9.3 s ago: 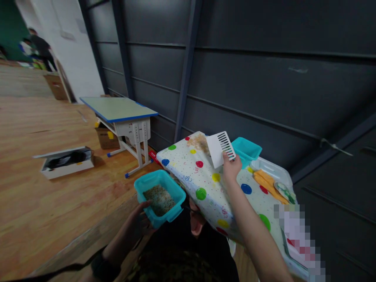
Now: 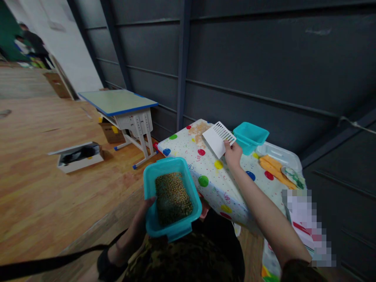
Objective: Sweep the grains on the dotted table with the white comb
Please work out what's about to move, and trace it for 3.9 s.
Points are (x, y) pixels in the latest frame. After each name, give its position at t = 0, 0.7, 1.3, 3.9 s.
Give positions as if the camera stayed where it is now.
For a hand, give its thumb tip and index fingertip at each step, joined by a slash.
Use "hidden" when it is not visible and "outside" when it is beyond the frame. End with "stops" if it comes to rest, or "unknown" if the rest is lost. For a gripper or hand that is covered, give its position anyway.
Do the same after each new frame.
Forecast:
white plastic comb: (219, 139) (218, 140) (219, 140) (202, 131)
teal container with beans: hidden (174, 197) (182, 217) (167, 206)
right hand: (226, 139)/(224, 142) (227, 138)/(224, 143) (227, 138)/(224, 143) (210, 136)/(207, 134)

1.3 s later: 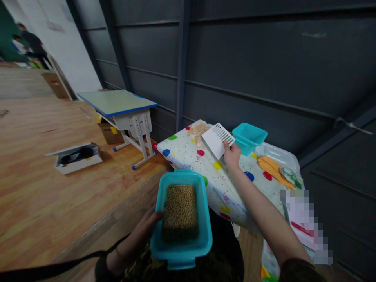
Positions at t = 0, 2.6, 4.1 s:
white plastic comb: (218, 140) (201, 131) (197, 141)
teal container with beans: (182, 217) (167, 207) (175, 199)
left hand: (165, 203)/(172, 195) (141, 217)/(152, 200) (163, 201)/(170, 195)
right hand: (226, 138)/(223, 143) (209, 136)/(206, 134) (206, 145)/(202, 143)

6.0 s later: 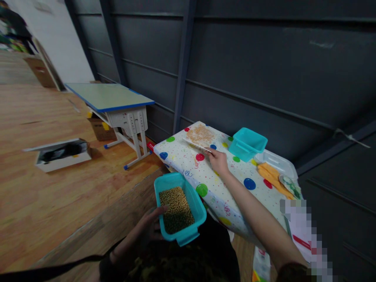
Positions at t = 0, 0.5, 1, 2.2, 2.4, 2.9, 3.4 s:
white plastic comb: (197, 146) (195, 147) (197, 146) (199, 146) (198, 146) (203, 147) (205, 155)
teal container with beans: hidden hidden (180, 209) (180, 209) (180, 209) (178, 202) (177, 200)
right hand: (207, 152)/(202, 149) (206, 154)/(201, 152) (208, 154)/(203, 152) (207, 154)/(204, 154) (208, 154)/(205, 156) (210, 150)/(212, 159) (212, 157)/(212, 159)

